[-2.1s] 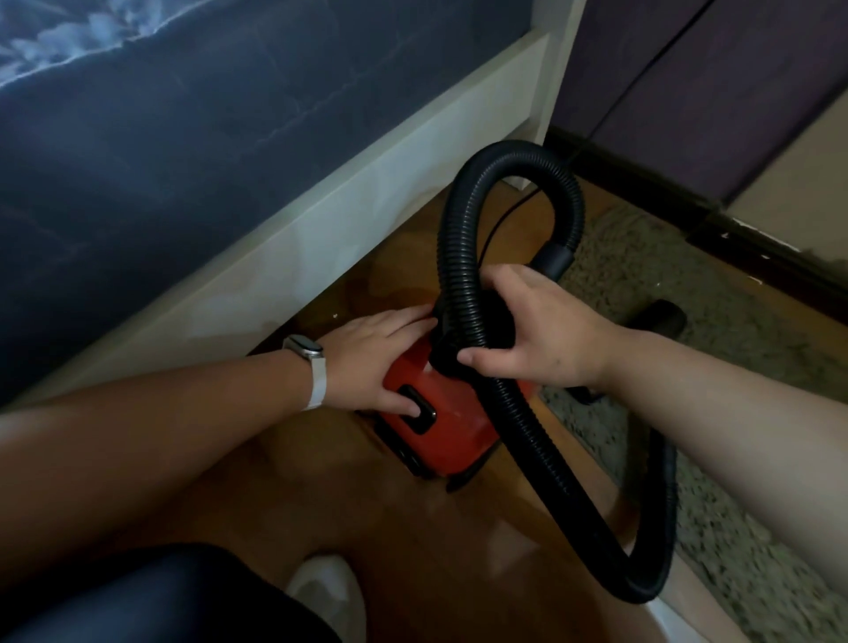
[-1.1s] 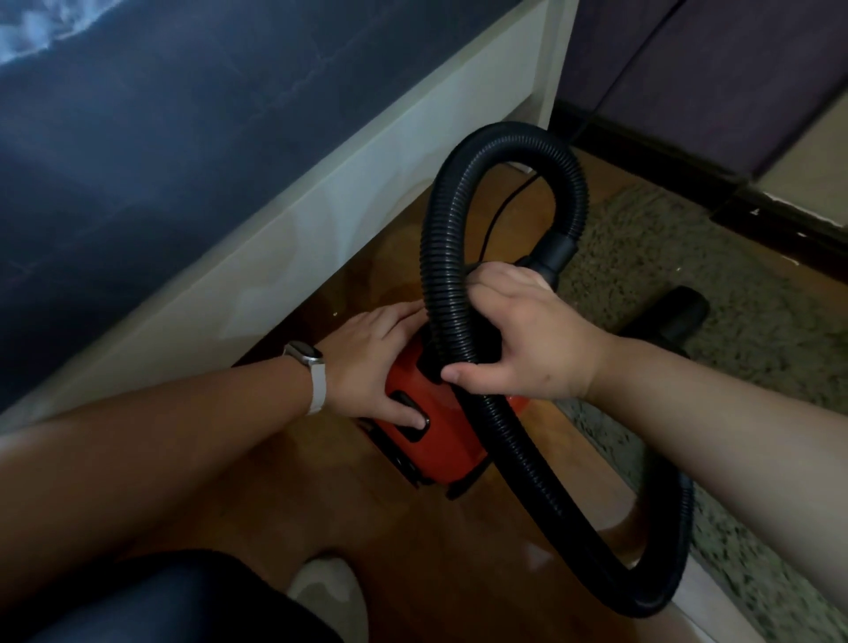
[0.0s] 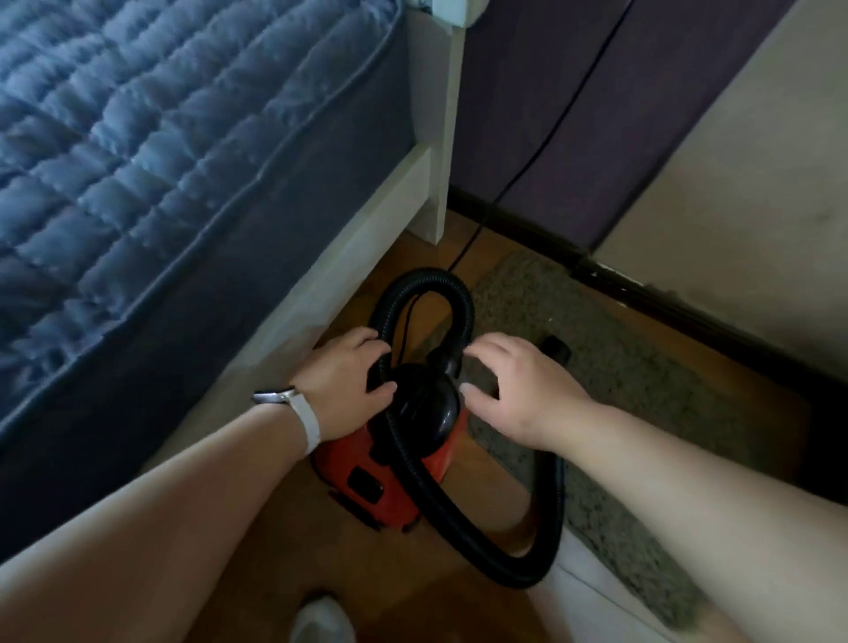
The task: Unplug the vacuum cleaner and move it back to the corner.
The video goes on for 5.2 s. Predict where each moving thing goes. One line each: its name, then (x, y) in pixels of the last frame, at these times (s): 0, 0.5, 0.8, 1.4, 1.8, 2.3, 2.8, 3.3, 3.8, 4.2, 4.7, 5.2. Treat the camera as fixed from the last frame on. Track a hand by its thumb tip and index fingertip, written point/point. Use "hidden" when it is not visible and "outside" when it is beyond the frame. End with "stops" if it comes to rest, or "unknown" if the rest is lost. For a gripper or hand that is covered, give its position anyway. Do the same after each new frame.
black power plug with cord: hidden outside outside outside outside outside (597, 8) (418, 98) hidden hidden hidden hidden
left hand: (397, 381)/(389, 340) (422, 112)/(405, 100) outside outside outside outside (525, 139)/(515, 182) (344, 180)/(311, 250) (261, 358)/(253, 411) (346, 409)/(351, 444) (378, 411)/(381, 443) (436, 408)/(426, 393)
right hand: (460, 378)/(459, 340) (538, 131)/(547, 122) outside outside outside outside (559, 64)/(602, 80) (469, 177)/(481, 204) (396, 386)/(420, 356) (403, 493)/(425, 447) (417, 476)/(428, 454) (489, 432)/(505, 428)

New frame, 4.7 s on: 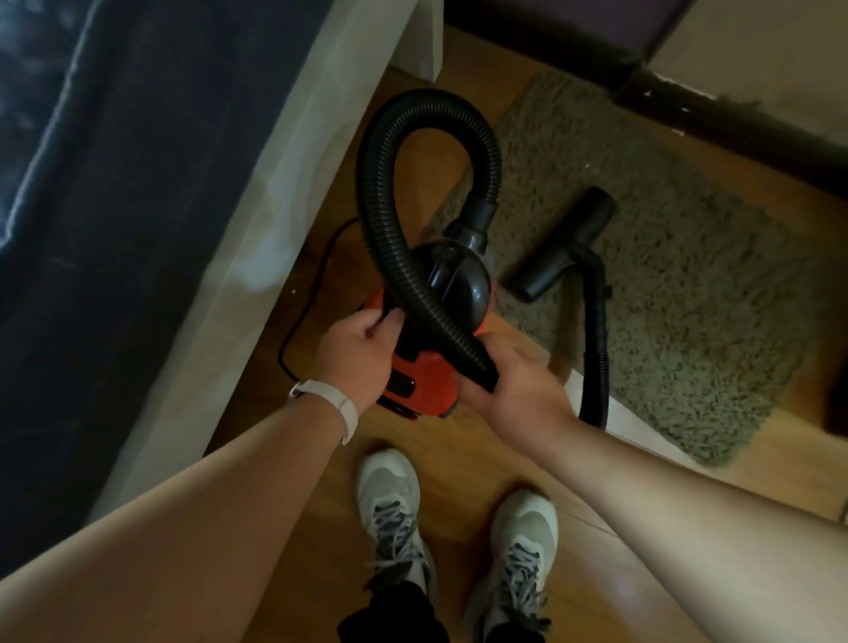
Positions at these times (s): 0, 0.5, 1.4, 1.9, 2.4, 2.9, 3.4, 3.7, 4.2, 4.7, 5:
red and black vacuum cleaner with hose: (427, 331) (422, 333) (413, 365) (392, 347) hidden hidden hidden hidden hidden hidden hidden
left hand: (397, 307)/(406, 343) (466, 294)/(450, 278) (506, 189)/(449, 244) unknown
right hand: (453, 373)/(462, 347) (535, 315)/(553, 307) (704, 219)/(690, 176) unknown

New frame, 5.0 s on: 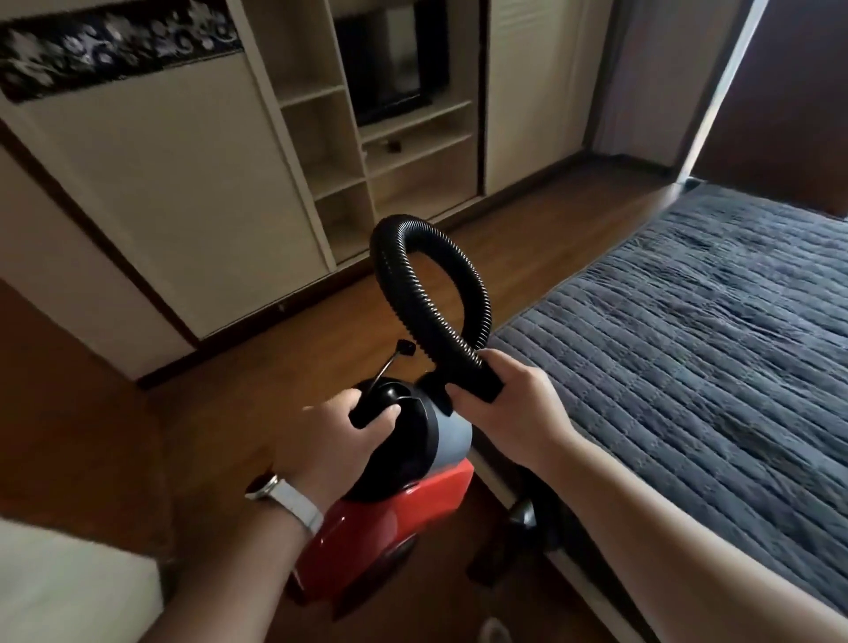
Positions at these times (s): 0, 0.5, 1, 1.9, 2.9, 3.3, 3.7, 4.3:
red and black vacuum cleaner with hose: (387, 487) (325, 350) (268, 245) (364, 139) (473, 96) (518, 82) (553, 62) (602, 43)
black power plug with cord: (404, 349) (325, 257) (279, 189) (381, 104) (500, 66) (546, 59) (580, 38) (631, 24)
left hand: (393, 404)/(352, 434) (322, 291)/(299, 320) (286, 216)/(267, 228) (376, 118)/(363, 129) (492, 75)/(489, 82) (536, 66)/(531, 72) (569, 49)/(564, 53) (621, 33)/(617, 38)
right hand: (450, 388)/(467, 379) (361, 274)/(372, 265) (309, 198)/(312, 192) (395, 117)/(399, 111) (506, 88)/(511, 82) (549, 74)/(553, 68) (584, 47)/(588, 45) (632, 31)/(637, 29)

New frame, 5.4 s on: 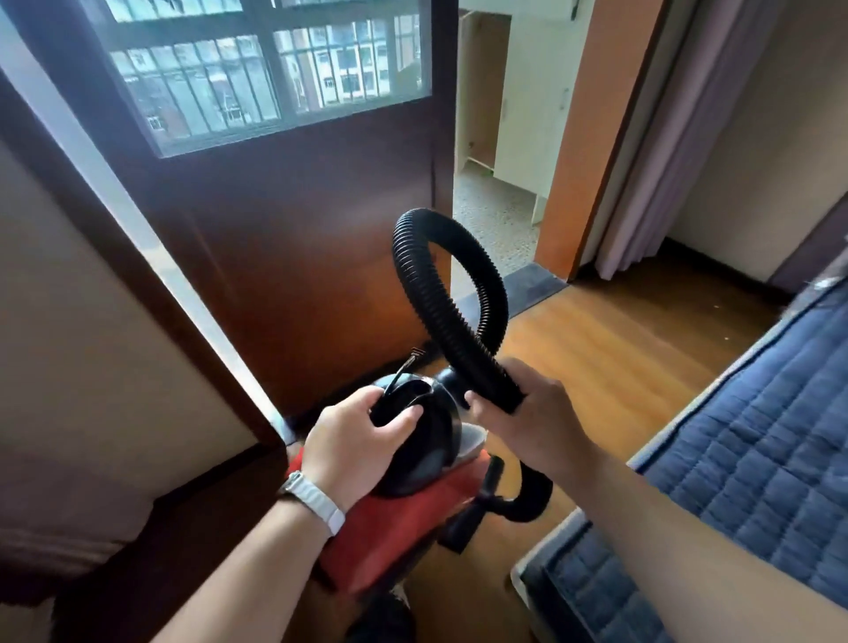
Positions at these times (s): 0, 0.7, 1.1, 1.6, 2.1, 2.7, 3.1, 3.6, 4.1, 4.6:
red and black vacuum cleaner with hose: (395, 484) (468, 264) (531, 237) (619, 180) (662, 157) (720, 139) (776, 138) (783, 137) (779, 154) (773, 200)
black power plug with cord: (420, 354) (511, 223) (572, 204) (657, 152) (706, 131) (764, 123) (812, 118) (820, 119) (810, 144) (778, 194)
left hand: (416, 402)/(395, 409) (503, 244)/(488, 248) (562, 218)/(547, 223) (642, 166)/(628, 172) (695, 137)/(679, 149) (754, 124)/(738, 135) (804, 121)/(788, 129) (810, 125)/(798, 130) (804, 148)/(791, 155) (787, 199)/(776, 204)
right hand: (470, 400)/(485, 396) (536, 234)/(545, 241) (590, 222)/(598, 211) (672, 167)/(679, 167) (722, 151)/(731, 149) (777, 137)/(786, 133) (829, 131)/(838, 129) (844, 127)/outside (833, 150)/(838, 158) (813, 195)/(816, 202)

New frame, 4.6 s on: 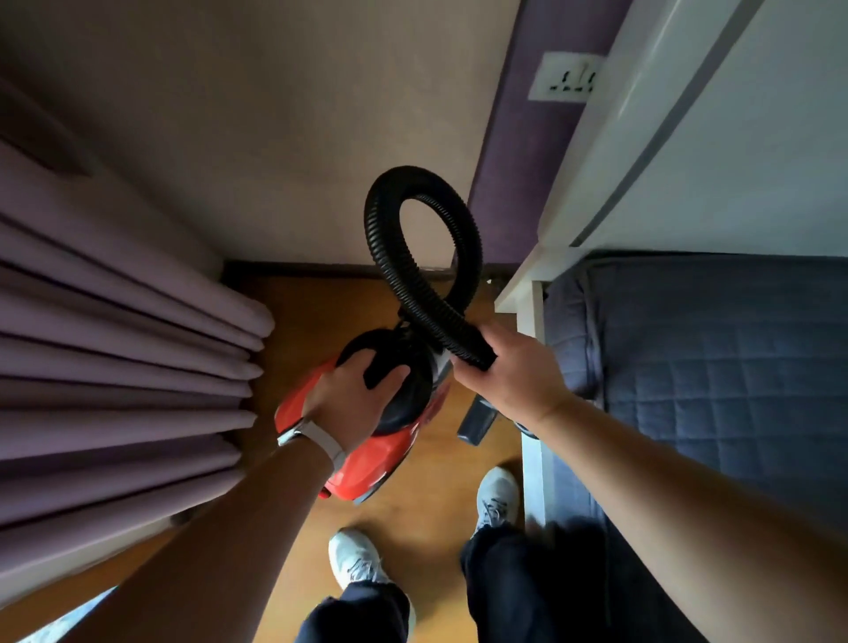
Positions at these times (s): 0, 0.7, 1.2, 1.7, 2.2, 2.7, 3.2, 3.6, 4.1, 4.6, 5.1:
red and black vacuum cleaner with hose: (371, 414) (392, 401) (389, 399) (369, 402) (388, 400) (385, 409) (376, 412) (378, 413) (387, 418) (388, 419) (383, 413)
black power plug with cord: (365, 341) (388, 330) (383, 334) (380, 344) (368, 360) (356, 375) (343, 391) (341, 395) hidden hidden hidden
left hand: (399, 364)/(384, 369) (404, 362)/(396, 360) (388, 363)/(380, 358) (381, 369)/(375, 362) (398, 366)/(392, 356) (375, 365)/(376, 378) (324, 402)/(320, 419) (315, 401)/(313, 418) (315, 409)/(313, 405) (329, 416)/(327, 415) (315, 414)/(320, 413)
right hand: (456, 356)/(468, 338) (414, 344)/(426, 338) (413, 349)/(422, 341) (410, 349)/(417, 340) (413, 362)/(417, 348) (401, 372)/(388, 353) (376, 404)/(360, 389) (374, 411)/(373, 390) (385, 415)/(398, 393) (386, 416)/(399, 392) (385, 405)/(399, 385)

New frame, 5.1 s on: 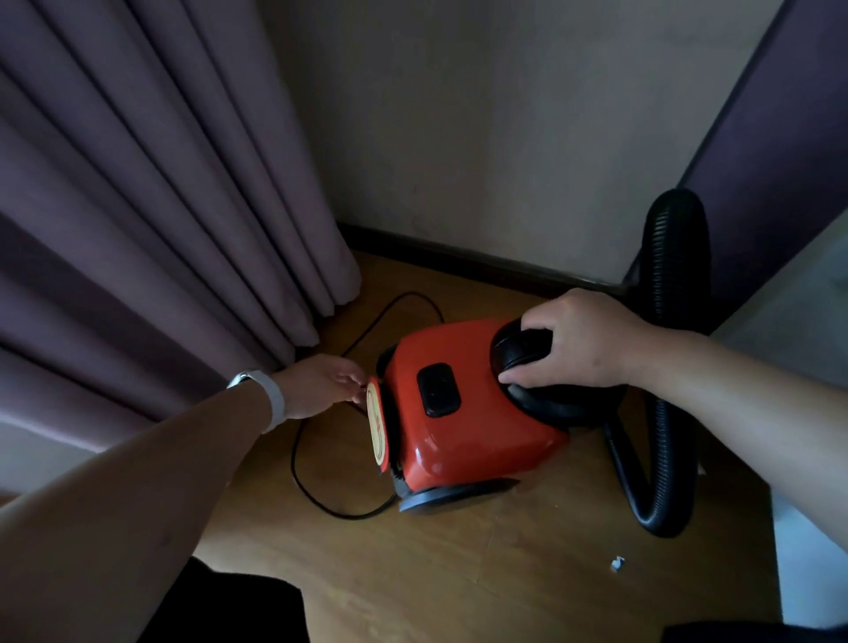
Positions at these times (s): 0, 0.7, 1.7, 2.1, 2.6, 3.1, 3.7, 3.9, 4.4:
red and black vacuum cleaner with hose: (488, 400) (515, 371) (509, 368) (510, 379) (489, 399) (506, 381) (540, 341) (525, 361) (500, 381)
left hand: (359, 391)/(369, 392) (395, 403)/(379, 414) (392, 415)/(386, 427) (412, 387)/(410, 396) (399, 370)/(395, 369) (382, 349)/(379, 366) (429, 381)/(426, 387) (428, 356)/(421, 361) (393, 347)/(391, 347)
right hand: (502, 376)/(535, 359) (523, 337)/(571, 336) (512, 334)/(565, 332) (510, 352)/(548, 344) (501, 377)/(539, 362) (524, 347)/(562, 336) (536, 314)/(574, 309) (520, 334)/(555, 322) (508, 365)/(545, 350)

